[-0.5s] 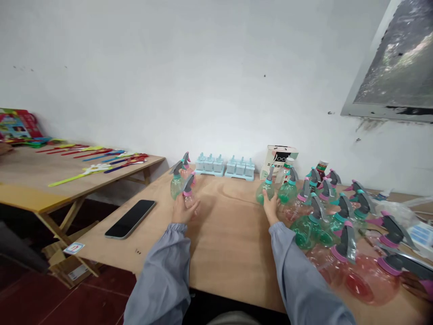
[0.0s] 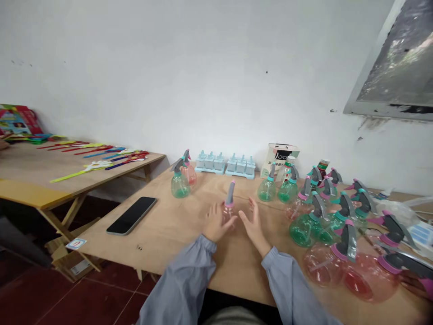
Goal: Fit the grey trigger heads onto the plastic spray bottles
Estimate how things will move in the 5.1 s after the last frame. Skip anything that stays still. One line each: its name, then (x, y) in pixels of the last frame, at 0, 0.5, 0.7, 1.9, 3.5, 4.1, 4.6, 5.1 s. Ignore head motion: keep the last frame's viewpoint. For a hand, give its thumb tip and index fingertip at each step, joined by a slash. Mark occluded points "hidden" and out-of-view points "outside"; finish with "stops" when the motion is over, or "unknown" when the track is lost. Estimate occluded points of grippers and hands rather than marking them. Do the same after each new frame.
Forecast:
pink spray bottle with grey trigger: (228, 213) (241, 221) (239, 223) (241, 224) (273, 209) (277, 206) stops
green spray bottle with grey trigger: (179, 182) (179, 182) (182, 178) (211, 200) (224, 210) (234, 219) (238, 225) (237, 224)
left hand: (237, 217)/(230, 206) (229, 216)/(221, 197) (197, 182)/(181, 171) (216, 200)/(207, 194) (230, 214)/(223, 205) (237, 221)/(230, 208) (212, 194)/(204, 182) (196, 169)/(195, 164)
right hand: (240, 210)/(249, 198) (236, 211)/(242, 196) (236, 212)/(242, 196) (239, 214)/(246, 206) (274, 195)/(274, 194) (273, 205)/(288, 196) (236, 214)/(244, 197) (236, 217)/(244, 198)

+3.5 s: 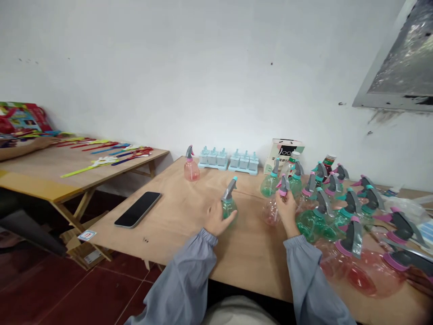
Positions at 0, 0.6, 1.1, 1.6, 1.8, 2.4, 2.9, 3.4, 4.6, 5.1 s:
green spray bottle with grey trigger: (227, 206) (237, 215) (241, 221) (240, 220) (241, 223) (249, 222) (250, 223) (247, 222) (251, 222) (253, 223)
pink spray bottle with grey trigger: (191, 167) (191, 167) (191, 167) (194, 167) (200, 177) (217, 212) (218, 212) (219, 212) (228, 208) (229, 203)
left hand: (233, 210)/(226, 201) (240, 217)/(233, 204) (215, 190)/(207, 178) (199, 166)/(198, 161) (203, 176)/(204, 170) (222, 215)/(225, 207) (222, 215)/(223, 206) (222, 216)/(223, 206) (234, 193)/(237, 188) (231, 177)/(231, 182)
right hand: (277, 192)/(278, 191) (276, 202)/(292, 193) (239, 210)/(247, 194) (239, 213)/(247, 194) (241, 213)/(248, 195) (248, 210)/(256, 198) (248, 212)/(254, 200) (245, 211)/(252, 196) (251, 216)/(255, 197) (253, 217)/(257, 198)

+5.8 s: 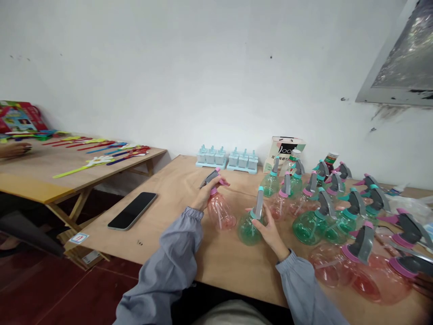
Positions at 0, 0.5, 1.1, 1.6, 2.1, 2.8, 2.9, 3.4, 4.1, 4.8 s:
green spray bottle with grey trigger: (251, 226) (251, 227) (250, 226) (244, 225) (241, 224) (236, 220) (233, 225) (234, 219) (234, 216) (175, 197)
pink spray bottle with grey trigger: (221, 208) (216, 205) (206, 200) (199, 182) (193, 166) stops
left hand: (221, 175)/(222, 180) (217, 176)/(218, 184) (214, 186)/(203, 171) unknown
right hand: (252, 219)/(258, 199) (252, 219)/(256, 199) (245, 233)/(254, 202) (238, 243)/(247, 215) (235, 241)/(244, 214) (265, 218)/(270, 207) (267, 218)/(272, 207) (274, 208)/(291, 202) (269, 206)/(289, 198) (261, 211)/(281, 200)

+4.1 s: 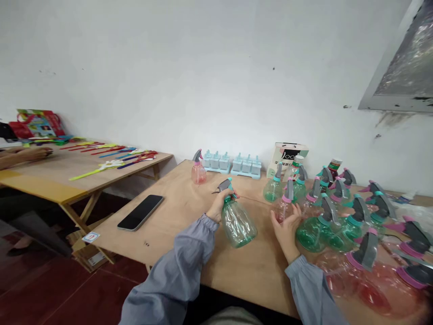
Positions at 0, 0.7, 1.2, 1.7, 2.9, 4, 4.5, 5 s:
green spray bottle with grey trigger: (274, 188) (274, 188) (274, 188) (274, 188) (274, 187) (261, 208) (258, 215) (256, 217)
pink spray bottle with grey trigger: (285, 209) (277, 212) (259, 216) (251, 218) (233, 219) (226, 213) (172, 204) (178, 192)
green spray bottle with grey trigger: (237, 219) (181, 200) (186, 189) (190, 179) stops
left hand: (237, 190)/(237, 194) (186, 191)/(178, 184) unknown
right hand: (272, 211)/(292, 204) (264, 216)/(284, 205) (251, 224)/(267, 210) (243, 229)/(257, 212) (263, 193)/(282, 190) (253, 218)/(268, 206) (250, 225)/(266, 211) (246, 227)/(264, 216)

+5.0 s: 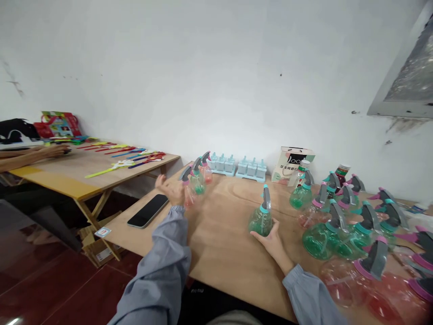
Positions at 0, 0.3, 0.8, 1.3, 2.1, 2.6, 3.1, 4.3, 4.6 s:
green spray bottle with grey trigger: (261, 219) (257, 222) (247, 225) (235, 227) (238, 215) (238, 217) (239, 214) (173, 208) (173, 208)
pink spray bottle with grey trigger: (347, 278) (347, 278) (347, 278) (310, 248) (272, 216) (272, 216) (273, 215) (269, 219) (265, 221)
left hand: (184, 180)/(168, 174) (240, 207)/(234, 184) (253, 213)/(252, 193) (246, 207)/(248, 198) (239, 182)/(238, 187) (238, 183)/(239, 188) (234, 183)/(233, 188) (185, 203)/(154, 195) (276, 211)/(266, 188)
right hand: (251, 230)/(269, 219) (249, 235)/(266, 223) (292, 291)/(304, 273) unknown

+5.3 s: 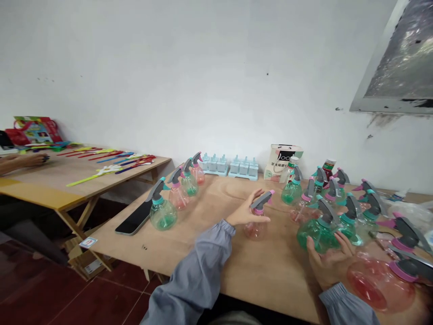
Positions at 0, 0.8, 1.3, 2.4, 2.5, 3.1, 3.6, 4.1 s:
pink spray bottle with grey trigger: (256, 222) (242, 216) (242, 220) (217, 193) (215, 192) (214, 191) (212, 176) (215, 175)
green spray bottle with grey trigger: (316, 234) (272, 215) (272, 214) (271, 214) (271, 214) (272, 215) (269, 214) (259, 216)
left hand: (270, 222)/(265, 188) (238, 185)/(239, 188) (236, 185)/(239, 189) unknown
right hand: (304, 235)/(330, 233) (268, 216)/(280, 206) (266, 216)/(278, 206) (266, 217)/(279, 206) (266, 218)/(278, 206) (265, 220)/(280, 208) (263, 220)/(276, 209) (253, 222)/(267, 210)

